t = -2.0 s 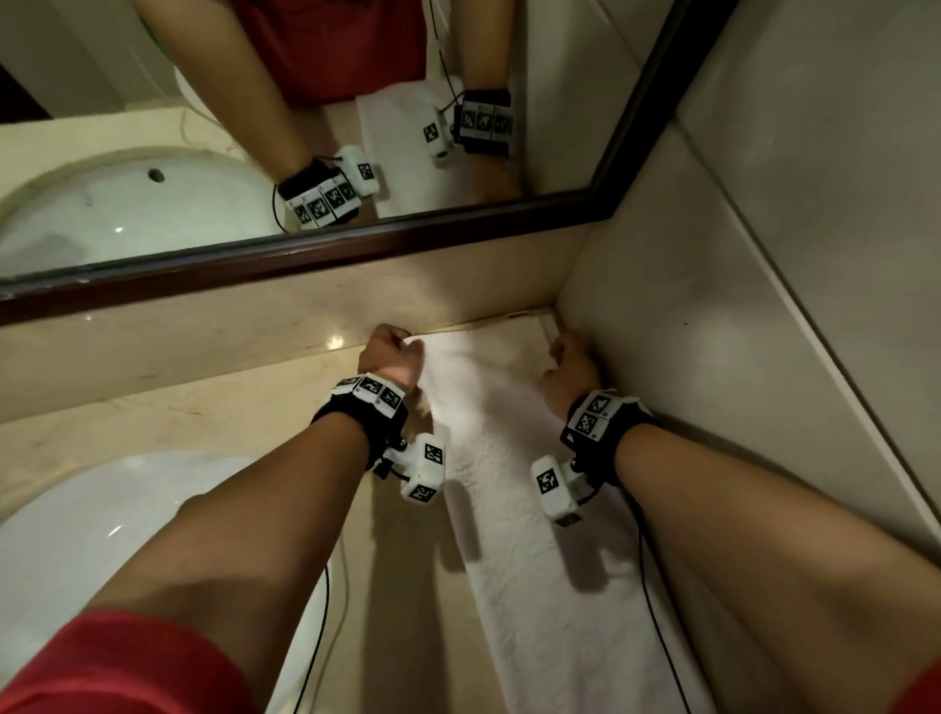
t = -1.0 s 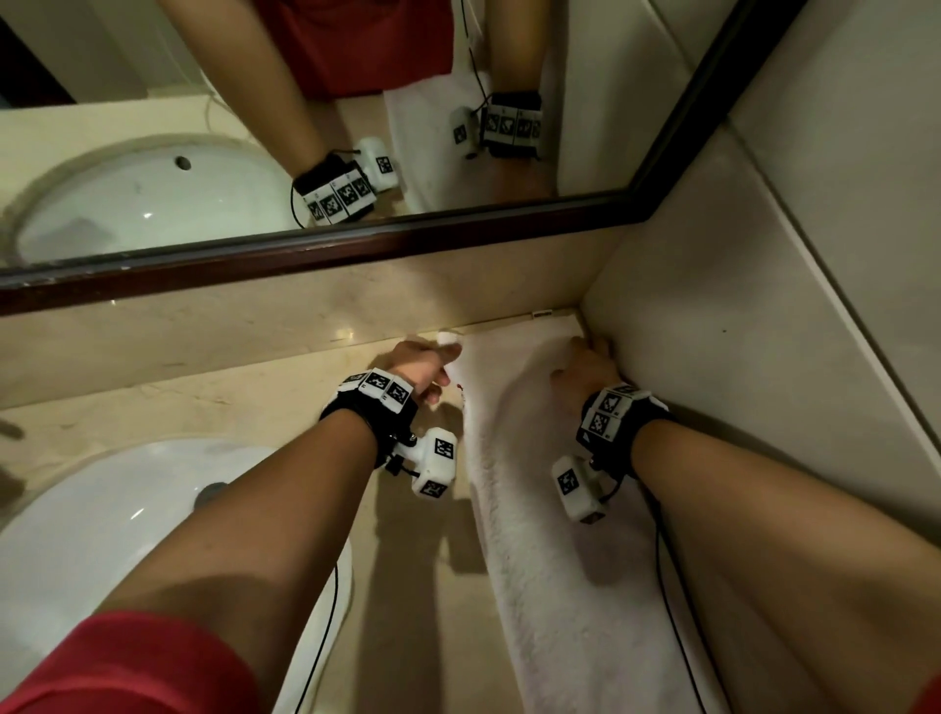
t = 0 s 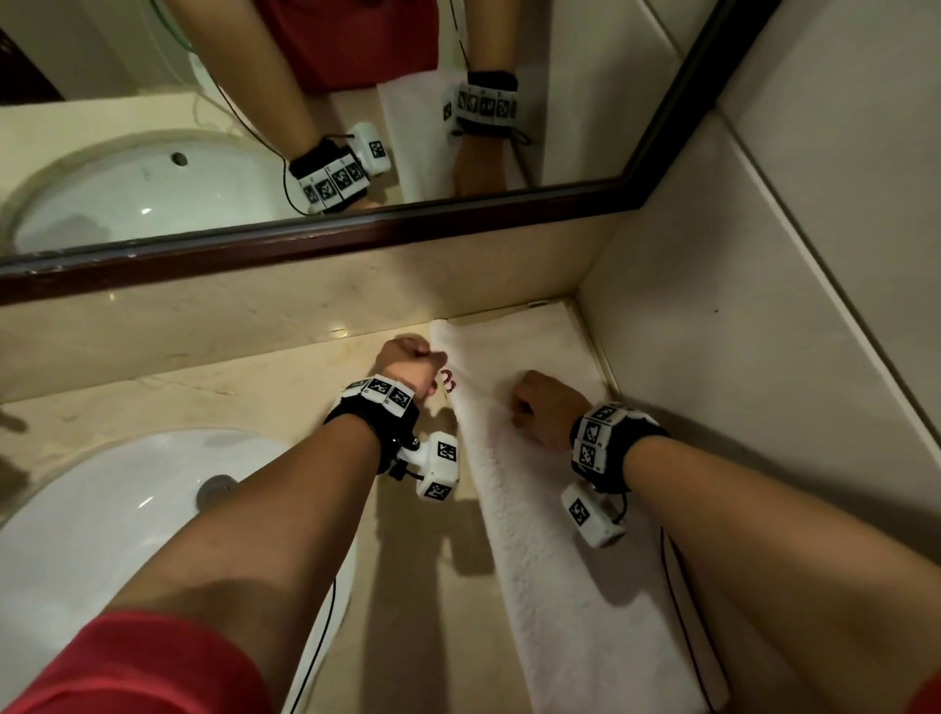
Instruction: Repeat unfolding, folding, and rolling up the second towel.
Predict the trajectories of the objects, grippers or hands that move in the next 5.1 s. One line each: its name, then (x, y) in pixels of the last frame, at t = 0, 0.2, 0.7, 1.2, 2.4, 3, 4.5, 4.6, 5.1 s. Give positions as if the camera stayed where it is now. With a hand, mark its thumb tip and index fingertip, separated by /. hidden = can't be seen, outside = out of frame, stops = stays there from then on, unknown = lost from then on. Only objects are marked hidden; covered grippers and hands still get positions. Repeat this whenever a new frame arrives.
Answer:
white towel with red mark: (550, 486) (551, 486) (553, 491) (554, 489) (551, 492) (548, 501) (560, 528) stops
left hand: (446, 356)/(432, 353) (445, 353)/(441, 375) (467, 379)/(456, 400) (466, 377)/(450, 390) (467, 393)/(455, 394) (476, 450)/(467, 440) (500, 501)/(503, 503) (500, 493)/(501, 499) (555, 427)/(560, 420)
right hand: (513, 416)/(521, 414) (514, 414)/(522, 414) (512, 416)/(520, 416) (515, 414)/(521, 413) (584, 427)/(570, 394) (602, 461)/(603, 446) (645, 555)/(636, 535) (642, 548)/(635, 536) (636, 516)/(637, 497)

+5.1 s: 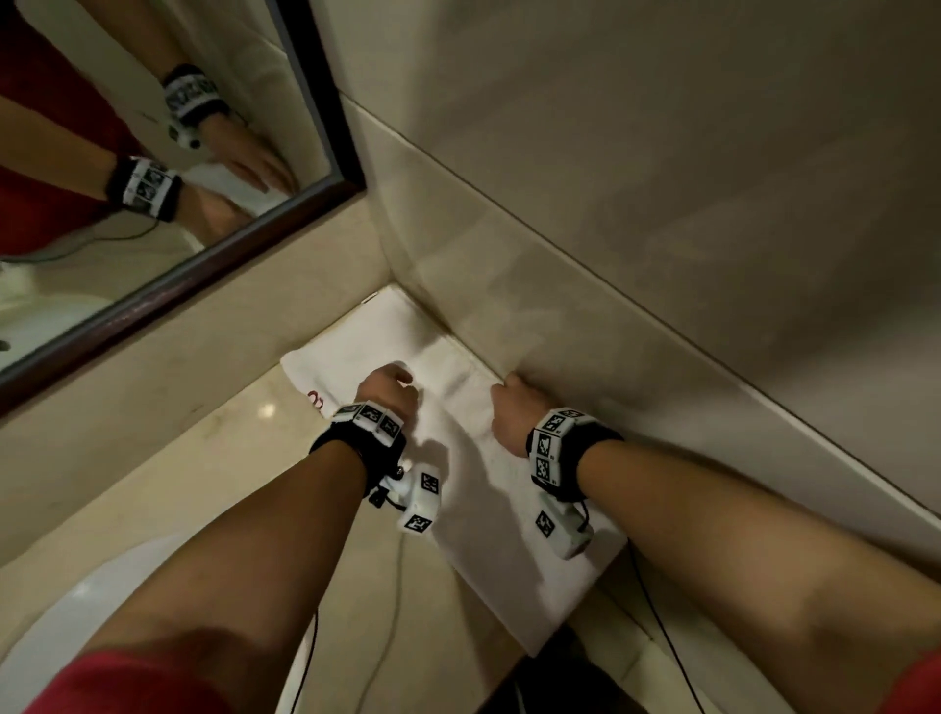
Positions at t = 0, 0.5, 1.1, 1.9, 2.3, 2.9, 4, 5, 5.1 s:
white towel with red mark: (453, 456) (445, 453) (440, 453) (441, 447) (439, 451) (441, 442) (431, 470) (428, 472) (430, 479)
left hand: (409, 387)/(413, 379) (414, 333)/(424, 321) (414, 327)/(415, 326) (419, 338)/(418, 317) (414, 348)/(413, 314) (402, 366)/(398, 337) (359, 494)/(337, 477) (375, 533)/(378, 545) (372, 539)/(376, 552)
right hand: (500, 417)/(499, 404) (500, 411)/(487, 396) (498, 412)/(484, 388) (480, 410)/(481, 378) (474, 421)/(464, 381) (483, 439)/(475, 398) (486, 437)/(486, 413) (482, 439)/(487, 429) (489, 439)/(489, 424)

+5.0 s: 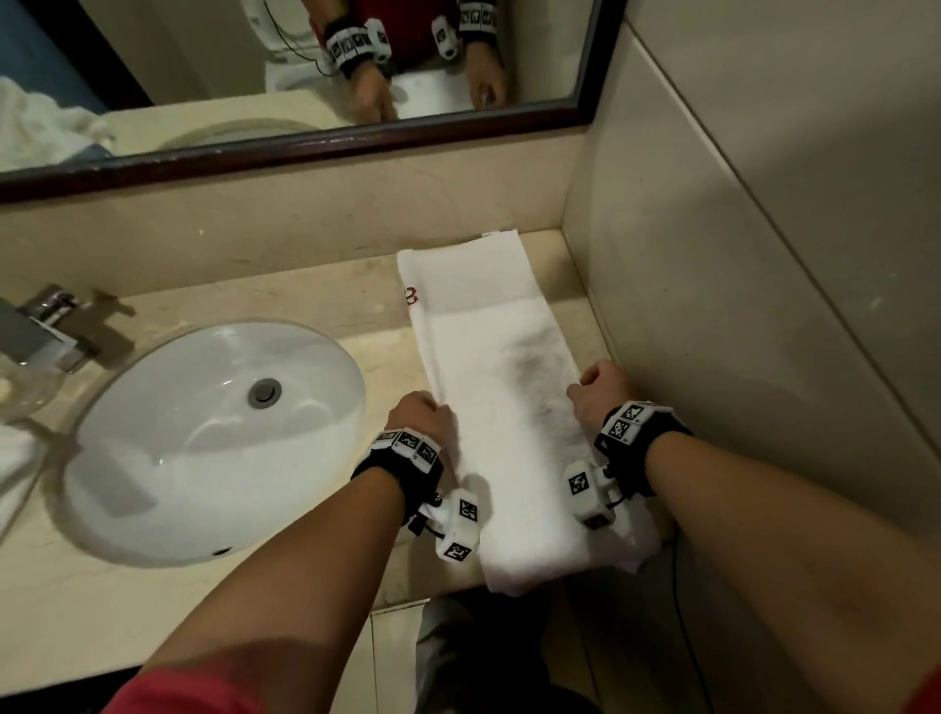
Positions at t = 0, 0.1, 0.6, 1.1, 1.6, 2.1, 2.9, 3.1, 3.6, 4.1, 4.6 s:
white towel with red mark: (503, 397) (501, 403) (501, 415) (489, 406) (487, 398) (487, 393) (475, 388) (481, 399) (481, 399) (480, 404) (481, 406)
left hand: (443, 407)/(441, 417) (439, 409)/(439, 419) (428, 390)/(420, 394) (402, 361)/(409, 337) (399, 300)/(416, 275) (412, 295)/(401, 286) (394, 288)/(385, 283) (407, 316)/(396, 308) (439, 453)/(427, 444) (434, 567)/(426, 570) (459, 624)/(459, 620)
right hand: (568, 390)/(579, 384) (576, 392)/(584, 380) (577, 377)/(562, 362) (557, 354)/(529, 330) (538, 287)/(526, 266) (522, 289)/(517, 277) (526, 309)/(539, 285) (542, 334)/(552, 309) (590, 454)/(591, 419) (603, 526)/(608, 501) (606, 546)/(609, 523)

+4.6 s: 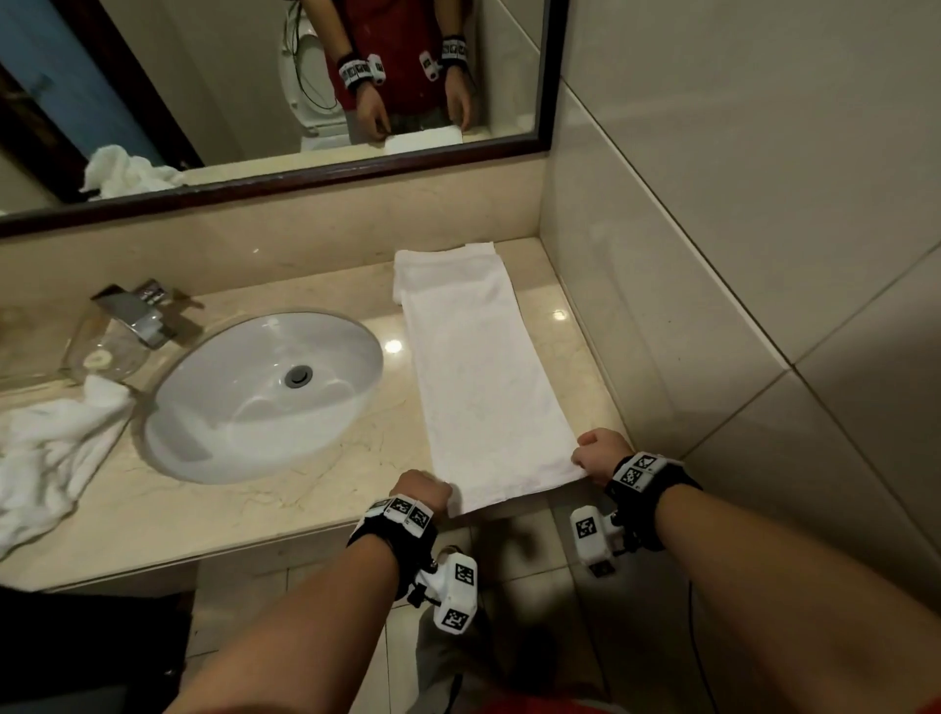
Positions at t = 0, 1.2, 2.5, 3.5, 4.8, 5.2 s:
left hand: (454, 502)/(454, 508) (472, 506)/(458, 487) (438, 494)/(440, 482) (438, 429)/(434, 434) (439, 440)/(438, 440) (458, 443)/(470, 445)
right hand: (574, 459)/(578, 447) (563, 449)/(567, 452) (582, 457)/(560, 441) (547, 403)/(555, 404) (555, 414)/(556, 406) (551, 432)/(549, 430)

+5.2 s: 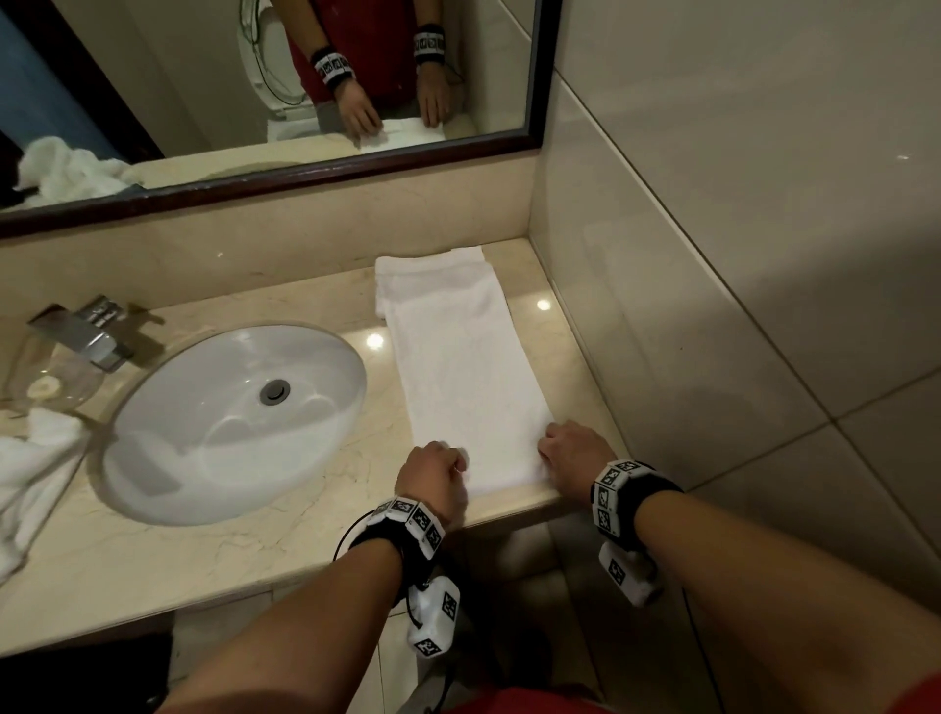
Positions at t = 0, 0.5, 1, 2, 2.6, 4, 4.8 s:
white towel with red mark: (460, 368) (463, 373) (462, 372) (449, 358) (450, 361) (445, 342) (445, 332)
left hand: (452, 475)/(465, 475) (470, 493)/(477, 469) (465, 497)/(472, 477) (441, 447)/(457, 449) (454, 462)/(464, 457) (443, 432)/(456, 425) (435, 422)/(445, 418)
right hand: (550, 458)/(547, 455) (557, 475)/(530, 451) (554, 474)/(535, 457) (519, 430)/(512, 427) (520, 447)/(517, 440) (508, 417)/(505, 410) (511, 408)/(503, 399)

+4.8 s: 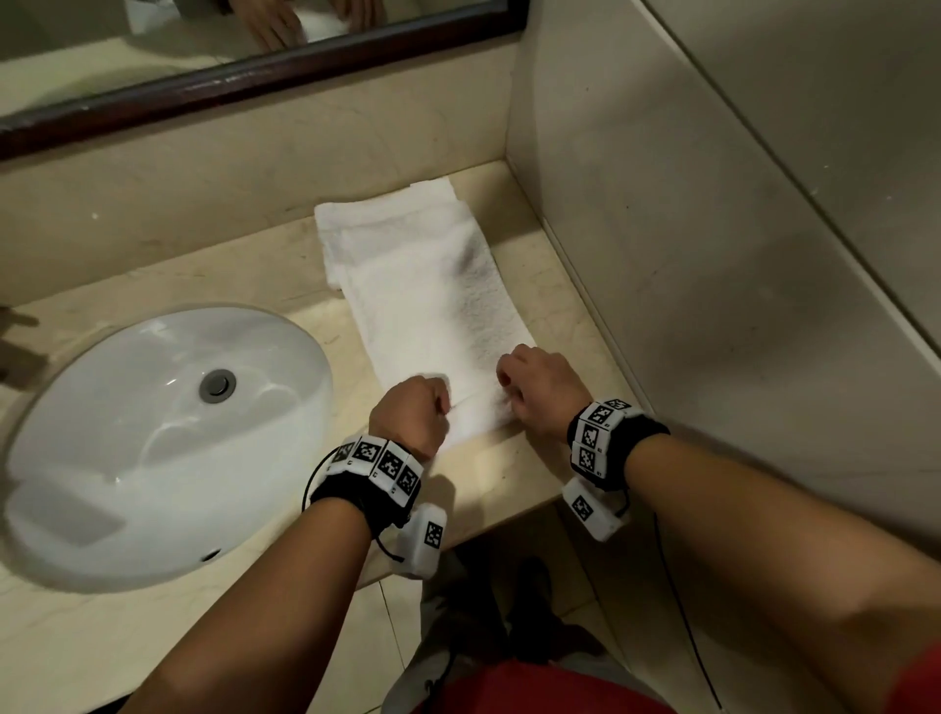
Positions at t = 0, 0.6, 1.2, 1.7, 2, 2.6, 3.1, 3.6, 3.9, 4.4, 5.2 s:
white towel with red mark: (426, 309) (434, 315) (427, 312) (419, 296) (416, 298) (428, 321) (441, 353) (446, 355) (448, 357) (450, 353) (450, 348)
left hand: (429, 424)/(442, 420) (453, 450)/(461, 410) (452, 429)/(460, 397) (417, 397)/(439, 378) (417, 389)/(433, 370) (420, 403)/(432, 387) (430, 436)/(447, 427) (435, 435)/(449, 440) (447, 435)/(455, 433) (459, 478)/(460, 428) (457, 443)/(452, 421)
right hand: (517, 394)/(507, 384) (535, 428)/(509, 397) (524, 411)/(503, 386) (505, 373)/(486, 352) (495, 365)/(487, 352) (490, 379)/(487, 369) (517, 410)/(502, 398) (524, 414)/(517, 405) (541, 425)/(521, 411) (549, 432)/(517, 402) (527, 415)/(509, 388)

